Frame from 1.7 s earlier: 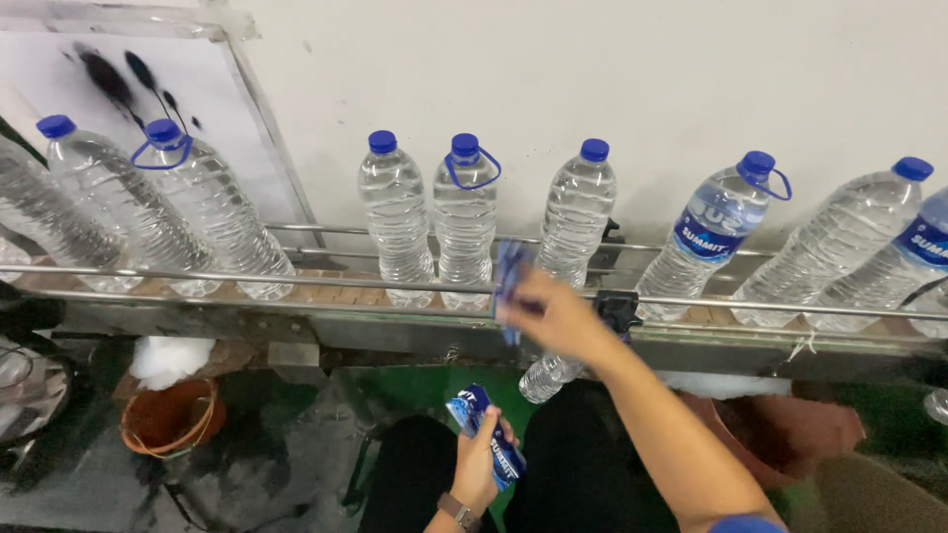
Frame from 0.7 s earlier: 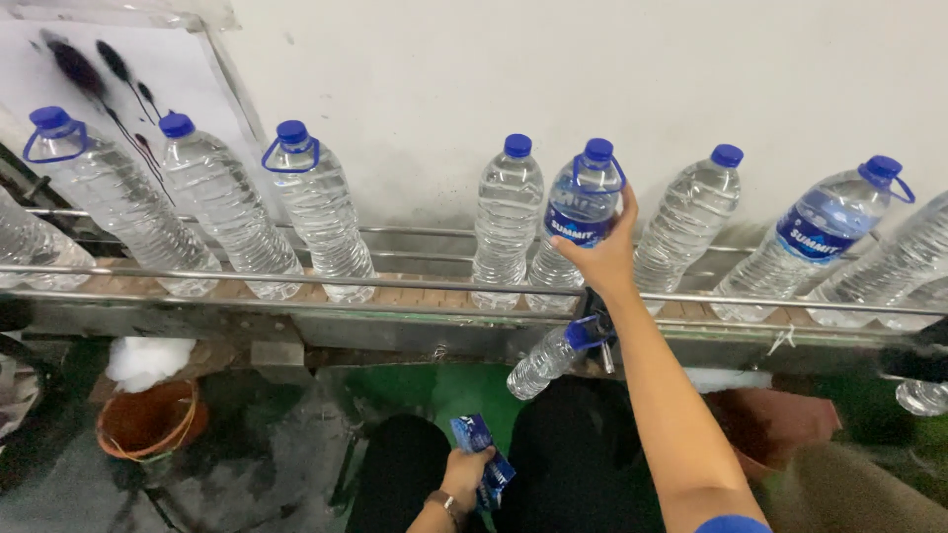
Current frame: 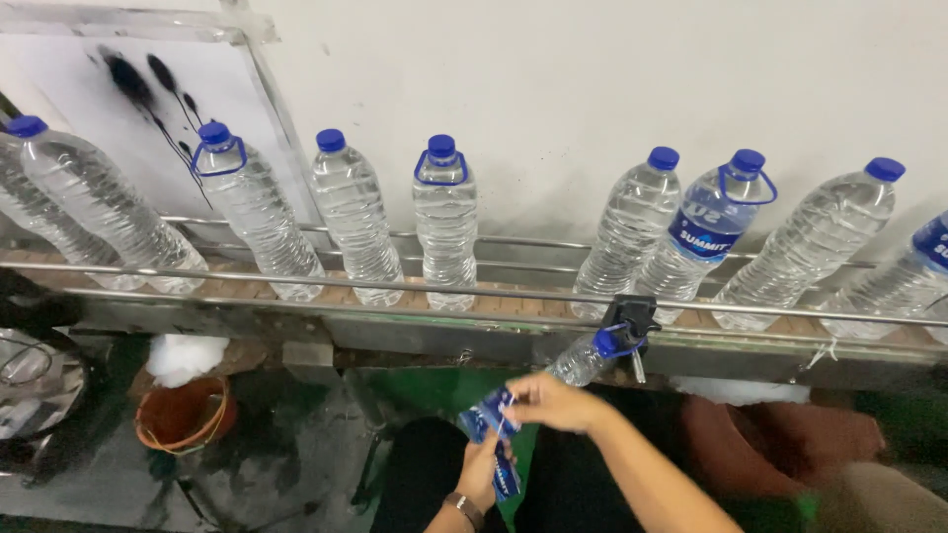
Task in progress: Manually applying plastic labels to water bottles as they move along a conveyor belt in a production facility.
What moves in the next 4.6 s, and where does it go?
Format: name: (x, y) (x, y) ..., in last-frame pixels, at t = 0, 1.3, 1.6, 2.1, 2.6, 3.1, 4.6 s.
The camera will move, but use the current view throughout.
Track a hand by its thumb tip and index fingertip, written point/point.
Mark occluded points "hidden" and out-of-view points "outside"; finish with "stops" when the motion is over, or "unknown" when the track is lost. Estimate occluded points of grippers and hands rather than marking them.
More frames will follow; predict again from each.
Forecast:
blue label sleeve: (495, 412) (634, 228) (634, 228) (634, 228) (634, 228) (634, 228) hidden
blue label sleeve: hidden hidden (508, 431) (518, 159) (589, 183) (644, 219) (644, 219)
left hand: (498, 420)/(503, 438) (522, 439)/(517, 429) (492, 414)/(503, 416) (519, 442)/(517, 431) (508, 433)/(504, 426) (513, 433)/(506, 424) (516, 441)/(508, 436)
right hand: (502, 416)/(494, 418) (573, 274)/(643, 230) (504, 427)/(514, 436) (512, 182)/(517, 171) (562, 206)/(648, 126) (595, 279)/(672, 244) (573, 201)/(670, 142)

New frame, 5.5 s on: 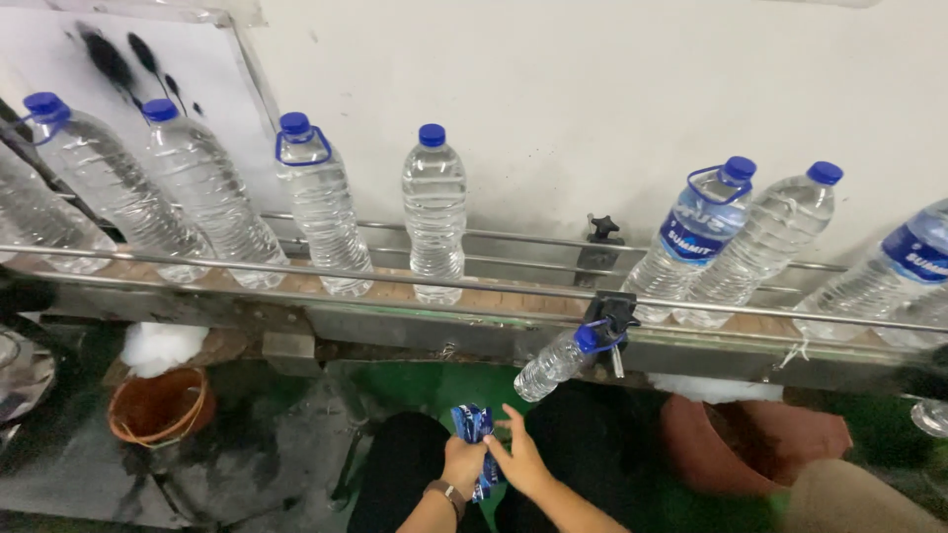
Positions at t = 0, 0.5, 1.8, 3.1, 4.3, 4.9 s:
blue label sleeve: hidden (499, 428) (550, 216) (708, 222) (708, 222) hidden
blue label sleeve: hidden hidden hidden (465, 175) (644, 249) (644, 249)
left hand: (493, 437)/(495, 435) (482, 414)/(488, 423) (493, 437)/(483, 431) (492, 431)/(488, 430) (489, 433)/(486, 429) (489, 413)/(492, 431)
right hand: (485, 436)/(504, 402) (497, 416)/(504, 429) (523, 241)/(600, 171) (483, 186)/(518, 114) (490, 426)/(487, 428) (499, 363)/(499, 371)

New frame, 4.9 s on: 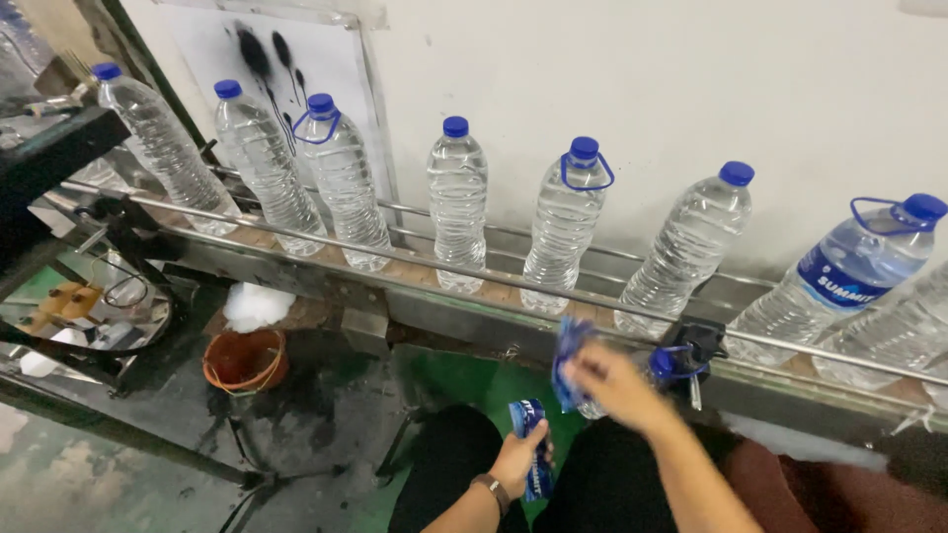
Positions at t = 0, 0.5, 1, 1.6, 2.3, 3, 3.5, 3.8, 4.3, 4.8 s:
blue label sleeve: (570, 363) (672, 191) (758, 206) (838, 233) outside outside outside outside hidden hidden
blue label sleeve: hidden hidden hidden hidden (581, 430) (758, 202) (813, 250) outside stops
blue label sleeve: hidden hidden hidden hidden hidden hidden hidden hidden (638, 320) (737, 195)
left hand: (546, 419)/(547, 437) (554, 444)/(547, 439) (553, 445)/(548, 438) (555, 452)/(551, 445) (542, 423)/(550, 425) (554, 446)/(551, 441) (555, 449)/(546, 441) (560, 451)/(557, 441) (553, 429)/(547, 441) (545, 450)/(547, 440)
right hand: (569, 369)/(567, 377) (629, 207)/(642, 161) (691, 242)/(817, 178) (771, 260)/(912, 211) (552, 434)/(560, 443) (710, 216)/(778, 139) (750, 273)/(886, 226) (702, 369)/(719, 366) (605, 336)/(610, 341) (681, 221)/(745, 161)

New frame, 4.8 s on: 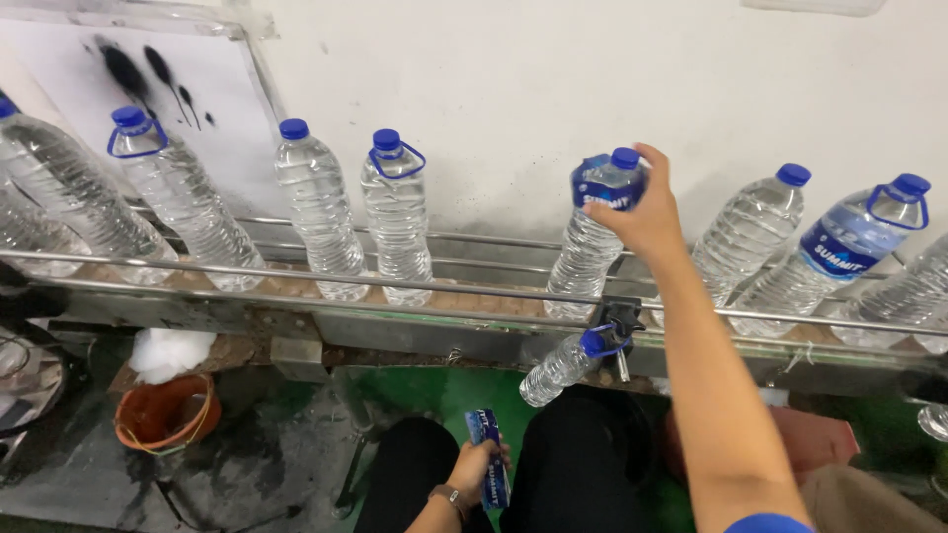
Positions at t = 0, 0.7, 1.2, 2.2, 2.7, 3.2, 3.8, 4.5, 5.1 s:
stack of blue label sleeves: (487, 455) (480, 453) (476, 448) (488, 455) (482, 455) (477, 452) (443, 354) (497, 422) (494, 450)
blue label sleeve: (607, 184) (721, 231) (721, 231) (721, 231) (721, 231) hidden hidden hidden hidden
blue label sleeve: hidden hidden (501, 431) (595, 202) (756, 229) stops
blue label sleeve: hidden hidden hidden hidden hidden (503, 433) (592, 241) (631, 195) (708, 234)
left hand: (498, 446)/(499, 436) (500, 438)/(496, 441) (500, 434)/(494, 428) (501, 442)/(497, 435) (496, 438)/(490, 436) (500, 432)/(493, 430) (488, 359)/(457, 352) (509, 402)/(517, 399) (511, 436)/(501, 422)
right hand: (585, 208)/(633, 148) (490, 448)/(506, 417) (502, 442)/(505, 455) (570, 218)/(644, 161) (540, 373)/(552, 348) (498, 447)/(496, 447) (563, 292)/(580, 283) (597, 218)/(698, 161) (660, 254)/(758, 230)

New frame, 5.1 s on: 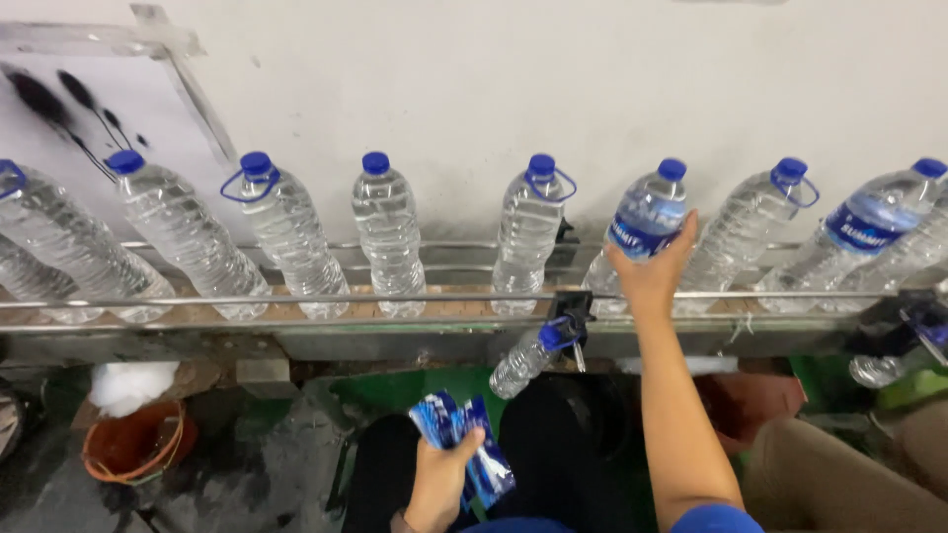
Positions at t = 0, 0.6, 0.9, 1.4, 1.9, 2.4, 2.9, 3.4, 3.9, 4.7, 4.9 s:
stack of blue label sleeves: (467, 443) (442, 437) (457, 447) (453, 446) (439, 441) (460, 452) (461, 446) (461, 448) (438, 446) (468, 449) (455, 443)
blue label sleeve: (644, 225) (708, 229) (708, 229) (708, 229) (708, 229) hidden hidden hidden hidden hidden hidden
blue label sleeve: hidden (479, 257) (464, 166) (516, 231) (604, 229) (604, 229) (604, 229) (604, 229) (604, 229) hidden hidden
blue label sleeve: hidden hidden hidden hidden (459, 425) (483, 149) (548, 173) (604, 222) (756, 222) stops
blue label sleeve: hidden hidden hidden hidden hidden hidden hidden hidden (440, 411) (562, 220) (656, 233)
left hand: (481, 428)/(471, 415) (456, 414)/(453, 405) (474, 432)/(467, 421) (470, 431)/(462, 422) (457, 416)/(457, 409) (479, 439)/(475, 429) (473, 433)/(466, 424) (477, 436)/(467, 425) (451, 414)/(458, 433) (482, 438)/(471, 425) (472, 430)/(465, 420)
right hand: (609, 242)/(696, 212) (488, 304)/(494, 287) (488, 180)/(502, 153) (528, 244)/(588, 192) (459, 435)/(453, 432) (480, 175)/(490, 159) (535, 183)/(586, 131) (577, 239)/(658, 196) (475, 425)/(463, 414) (542, 235)/(624, 179) (525, 298)/(574, 259)

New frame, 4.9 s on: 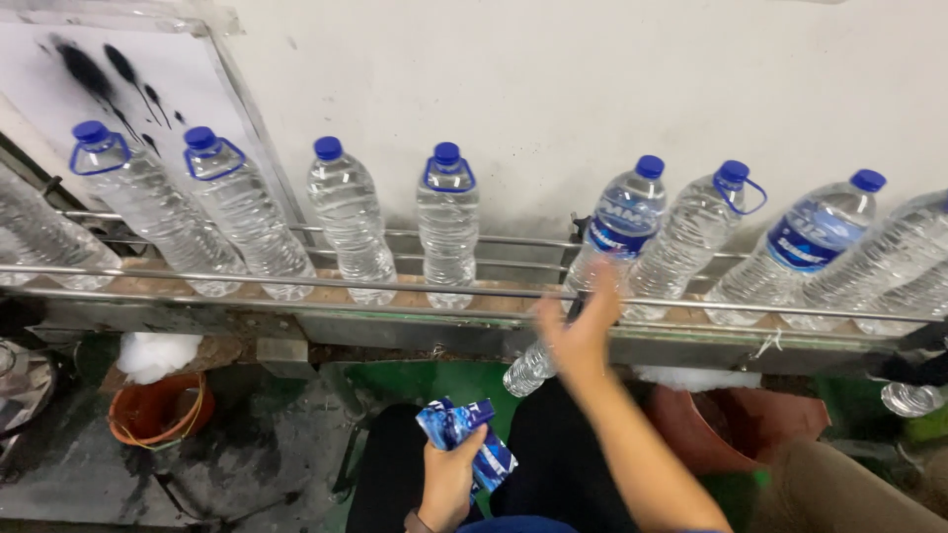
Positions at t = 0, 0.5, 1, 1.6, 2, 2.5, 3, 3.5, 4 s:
stack of blue label sleeves: (467, 440) (438, 442) (451, 442) (463, 445) (429, 449) (458, 453) (458, 450) (457, 451) (447, 450)
blue label sleeve: hidden (415, 276) (396, 185) (533, 225) (739, 229) stops
blue label sleeve: hidden hidden hidden hidden (444, 422) (435, 183) (508, 192) (607, 217) (607, 217)
left hand: (484, 428)/(477, 418) (449, 417)/(448, 415) (465, 430)/(459, 421) (476, 434)/(469, 424) (434, 421)/(436, 413) (470, 439)/(470, 432) (468, 438)/(462, 429) (470, 432)/(463, 425) (473, 440)/(465, 433)
right hand: (547, 299)/(600, 262) (462, 276)/(461, 277) (466, 184)/(505, 121) (526, 248)/(610, 193) (455, 433)/(444, 421) (454, 201)/(457, 160) (506, 216)/(583, 135) (539, 304)/(598, 265) (475, 442)/(464, 447)

